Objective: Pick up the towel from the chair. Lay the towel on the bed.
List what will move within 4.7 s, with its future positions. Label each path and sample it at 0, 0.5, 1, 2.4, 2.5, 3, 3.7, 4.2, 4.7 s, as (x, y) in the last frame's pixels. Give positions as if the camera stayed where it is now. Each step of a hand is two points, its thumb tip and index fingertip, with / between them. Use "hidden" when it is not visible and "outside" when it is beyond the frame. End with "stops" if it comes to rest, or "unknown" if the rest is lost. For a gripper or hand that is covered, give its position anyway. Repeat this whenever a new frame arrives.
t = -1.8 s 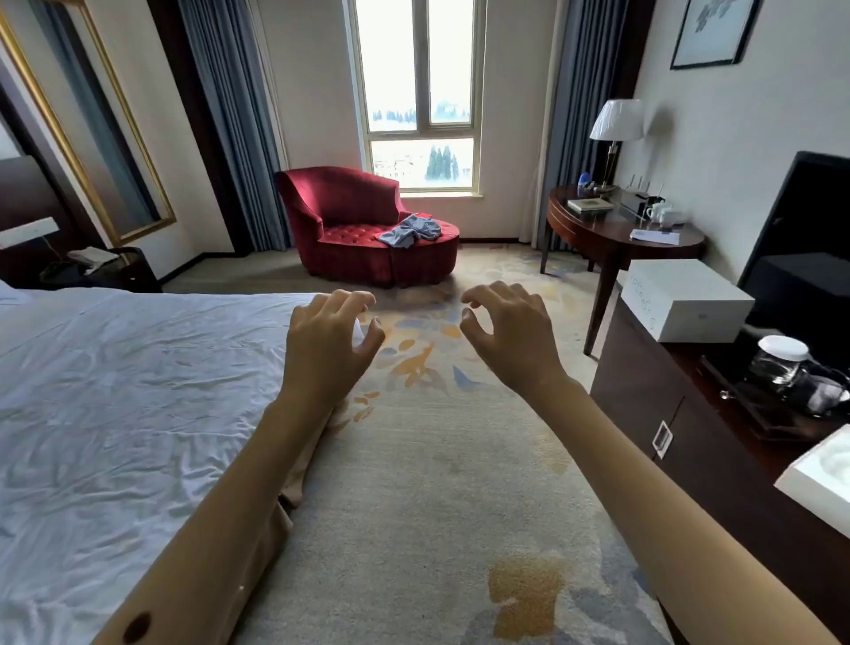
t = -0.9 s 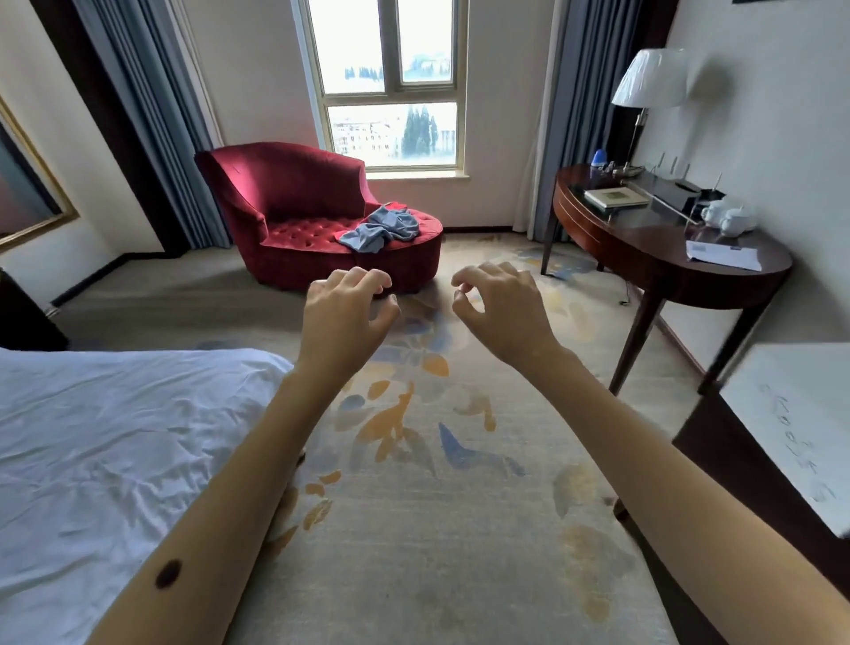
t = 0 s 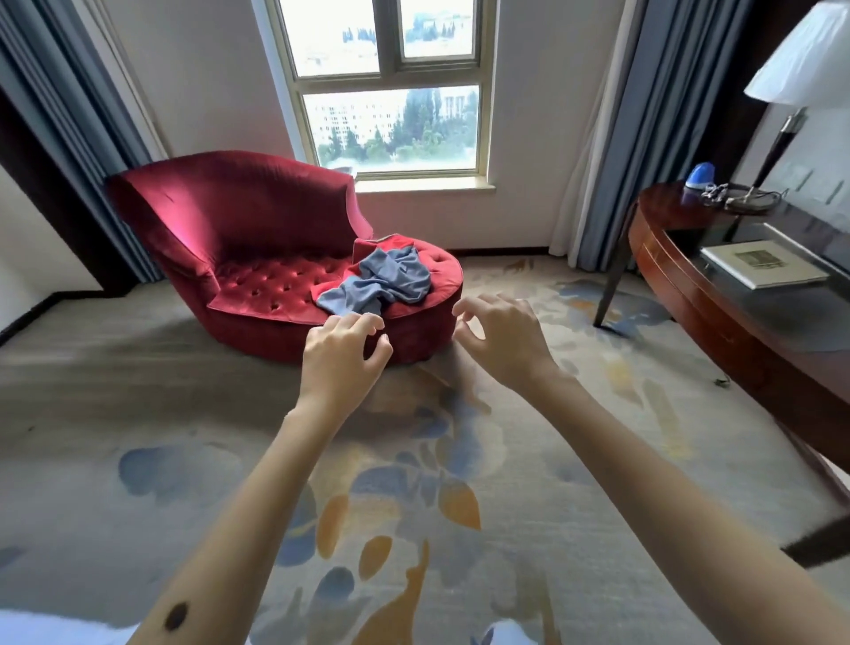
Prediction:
grey-blue towel with red stripe: (381, 278) (381, 278) (381, 278) (381, 280) (381, 279) (360, 240) (279, 208) (174, 309) outside
left hand: (382, 337)/(379, 328) (379, 219)/(375, 221) (363, 217)/(358, 216) (364, 285)/(349, 289) (365, 282)/(352, 287) (341, 241)/(333, 243) (246, 221)/(230, 222) (112, 320)/(78, 335) unknown
right hand: (460, 318)/(456, 310) (429, 203)/(427, 203) (395, 204)/(395, 203) (391, 262)/(395, 254) (390, 260)/(393, 255) (365, 229)/(370, 227) (269, 197)/(271, 193) (106, 276)/(100, 273) outside

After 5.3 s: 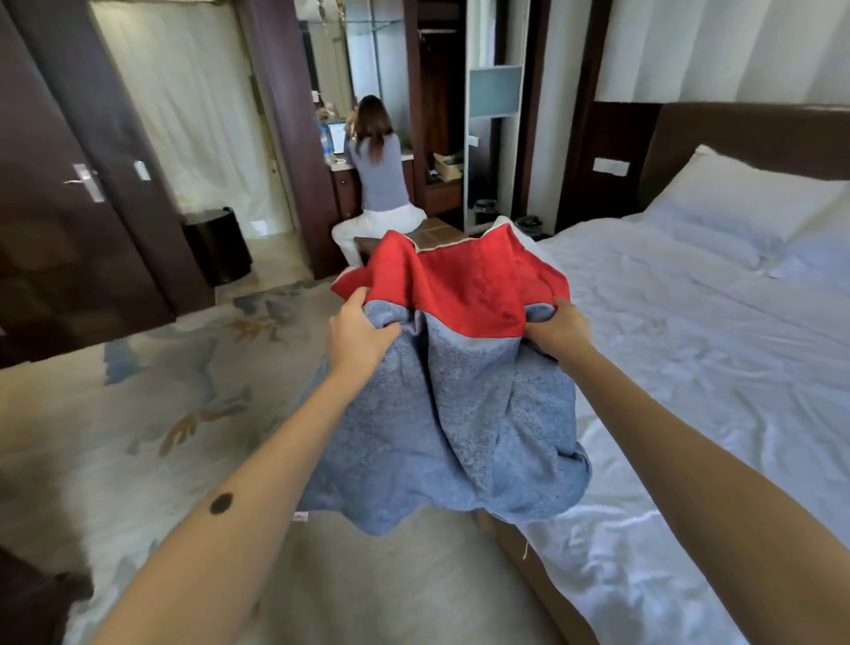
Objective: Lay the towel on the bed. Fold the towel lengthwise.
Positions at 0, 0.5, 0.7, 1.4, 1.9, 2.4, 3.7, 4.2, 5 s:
grey-blue towel with red stripe: (449, 386) (503, 288) (534, 289) (568, 373) (564, 357) (564, 357) (496, 322) (506, 339) (537, 371)
left hand: (395, 319)/(379, 304) (484, 251)/(478, 237) (517, 259)/(514, 241) (571, 348)/(576, 340) (544, 317)/(543, 314) (489, 343)/(483, 342) (423, 282)/(422, 285) (430, 276)/(428, 278) (424, 254)/(423, 257)
right hand: (507, 317)/(534, 306) (549, 266)/(566, 266) (582, 277)/(600, 279) (618, 382)/(635, 389) (601, 337)/(620, 331) (529, 342)/(533, 338) (450, 273)/(448, 274) (453, 278)/(454, 275) (451, 257)/(455, 259)

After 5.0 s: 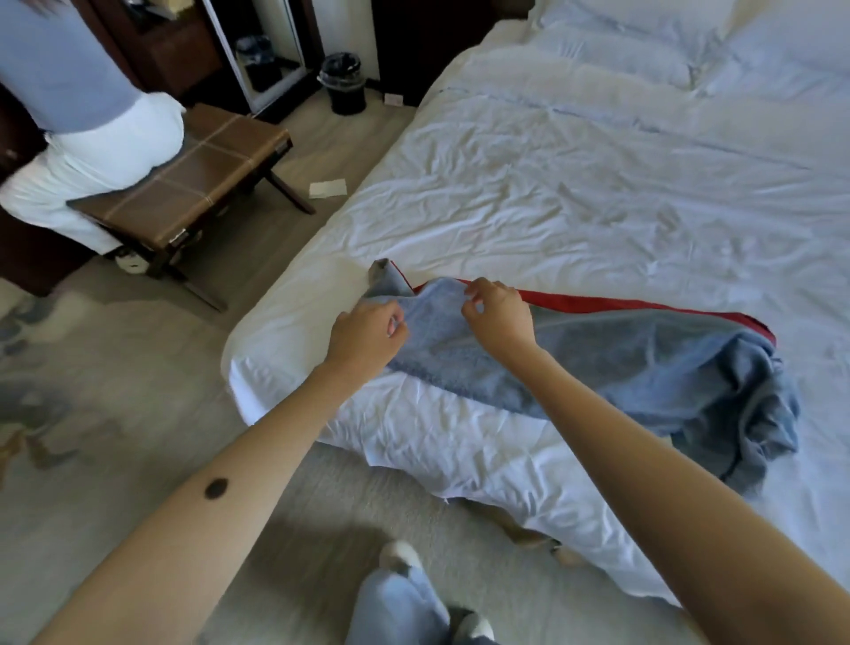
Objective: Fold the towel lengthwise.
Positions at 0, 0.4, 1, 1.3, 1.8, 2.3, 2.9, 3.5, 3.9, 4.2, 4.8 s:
grey-blue towel with red stripe: (598, 362) (598, 362) (598, 362) (598, 362) (559, 382) (529, 324) (473, 283) (506, 300) (480, 281) (466, 272) (433, 219)
left hand: (398, 321)/(395, 325) (313, 298)/(311, 300) (308, 244)/(308, 248) (352, 231)/(355, 236) (386, 275)/(397, 271) (368, 191)/(371, 193) (341, 158)/(344, 161) (414, 199)/(419, 205) (389, 220)/(403, 220) (390, 219)/(395, 224) (345, 189)/(345, 191)
right hand: (469, 302)/(468, 295) (414, 301)/(418, 295) (387, 289)/(391, 291) (391, 284)/(394, 290) (370, 317)/(372, 324) (361, 256)/(362, 258) (331, 216)/(328, 219) (392, 257)/(392, 261) (374, 244)/(386, 246) (342, 260)/(354, 252) (329, 225)/(332, 231)

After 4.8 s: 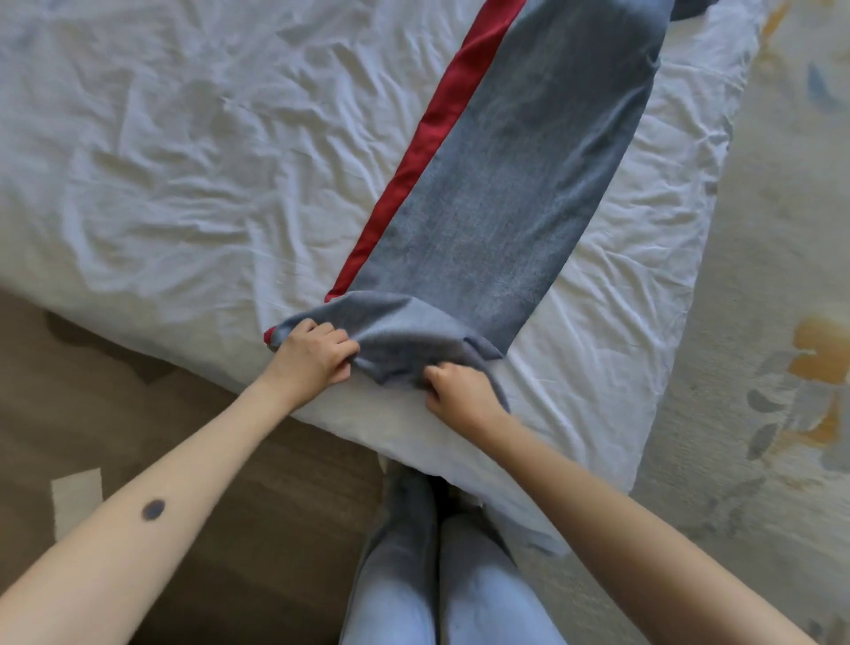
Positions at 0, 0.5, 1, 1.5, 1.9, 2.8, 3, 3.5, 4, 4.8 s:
grey-blue towel with red stripe: (498, 166) (467, 239) (454, 277) (475, 251) (475, 251) (438, 227) (440, 220) (448, 238) (509, 272) (514, 285)
left hand: (338, 367)/(334, 371) (298, 462)/(303, 453) (289, 497)/(295, 481) (398, 354)/(393, 351) (486, 386)/(473, 361) (380, 299)/(376, 300) (381, 299)/(378, 300) (406, 316)/(399, 319) (503, 388)/(493, 389) (449, 372)/(440, 382)
right hand: (427, 389)/(425, 386) (399, 467)/(391, 468) (391, 499)/(385, 499) (517, 363)/(510, 366) (501, 348)/(499, 353) (432, 306)/(429, 316) (426, 307)/(427, 314) (440, 335)/(442, 340) (547, 414)/(547, 418) (537, 376)/(538, 375)

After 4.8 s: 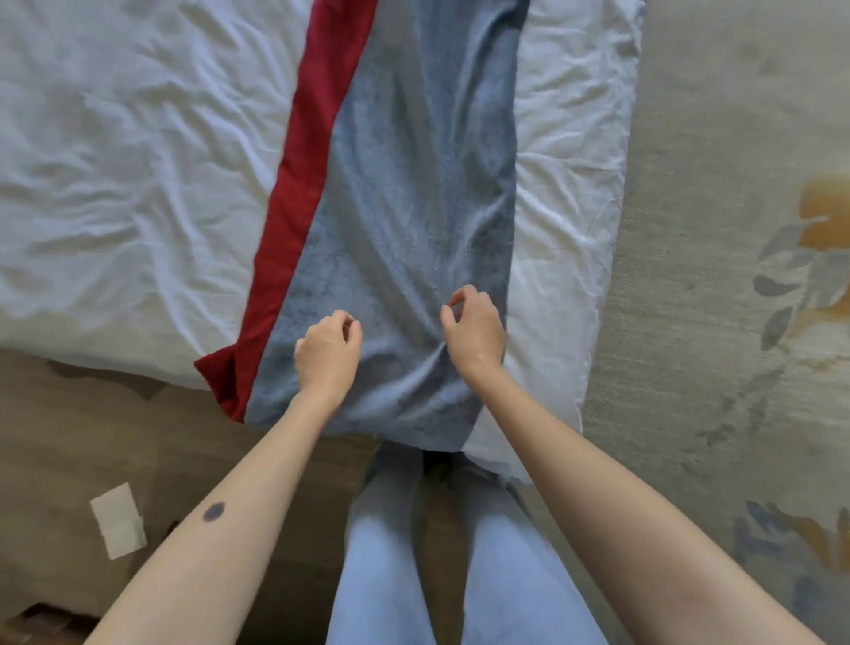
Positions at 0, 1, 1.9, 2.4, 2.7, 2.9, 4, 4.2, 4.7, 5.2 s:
grey-blue towel with red stripe: (392, 213) (334, 202) (281, 189) (357, 178) (367, 183) (363, 183) (342, 211) (342, 210) (351, 204) (351, 221)
left hand: (345, 320)/(344, 332) (194, 364)/(194, 364) (150, 353)/(152, 346) (216, 259)/(224, 258) (232, 250)/(236, 253) (235, 252)/(239, 256) (173, 314)/(171, 318) (173, 309)/(164, 304) (311, 287)/(317, 252) (324, 268)/(322, 263)
right hand: (440, 304)/(445, 303) (242, 323)/(241, 329) (223, 315)/(220, 314) (389, 260)/(394, 259) (461, 272)/(478, 265) (469, 281)/(479, 285) (441, 344)/(448, 348) (436, 339)/(449, 342) (375, 275)/(390, 237) (394, 266)/(394, 266)

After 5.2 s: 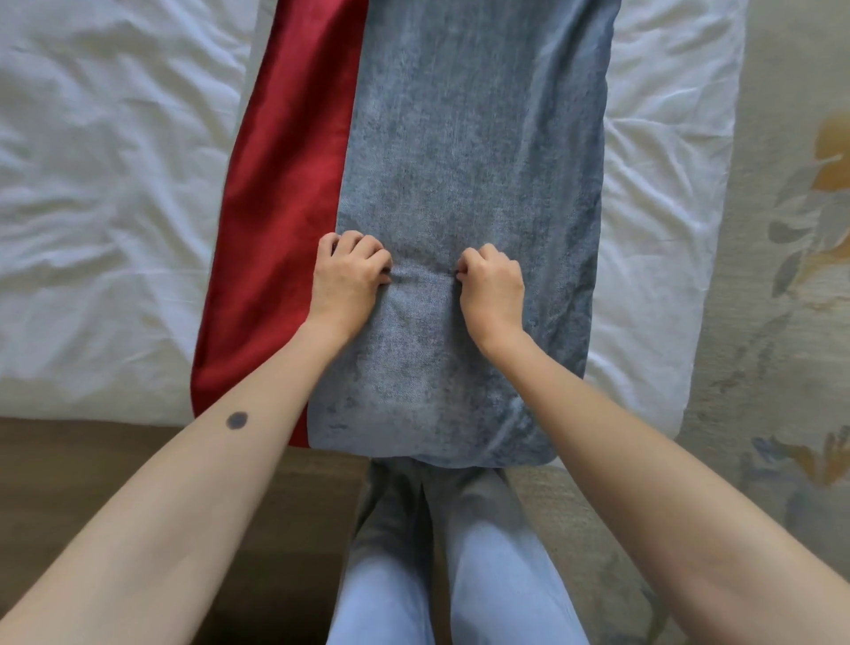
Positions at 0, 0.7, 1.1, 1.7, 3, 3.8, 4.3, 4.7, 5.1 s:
grey-blue towel with red stripe: (412, 219) (409, 236) (409, 236) (409, 236) (409, 236) (406, 240) (408, 254) (441, 301) (441, 301)
left hand: (380, 282)/(378, 276) (323, 270)/(297, 268) (287, 287)/(266, 276) (265, 276)/(236, 264) (231, 352)/(225, 357) (202, 303)/(196, 302) (195, 303)/(193, 305) (249, 268)/(247, 244) (396, 259)/(395, 238)
right hand: (472, 273)/(469, 272) (560, 302)/(567, 313) (560, 309)/(569, 317) (558, 311)/(567, 319) (544, 380)/(546, 401) (580, 338)/(580, 341) (593, 341)/(597, 341) (547, 302)/(566, 282) (546, 276)/(554, 250)

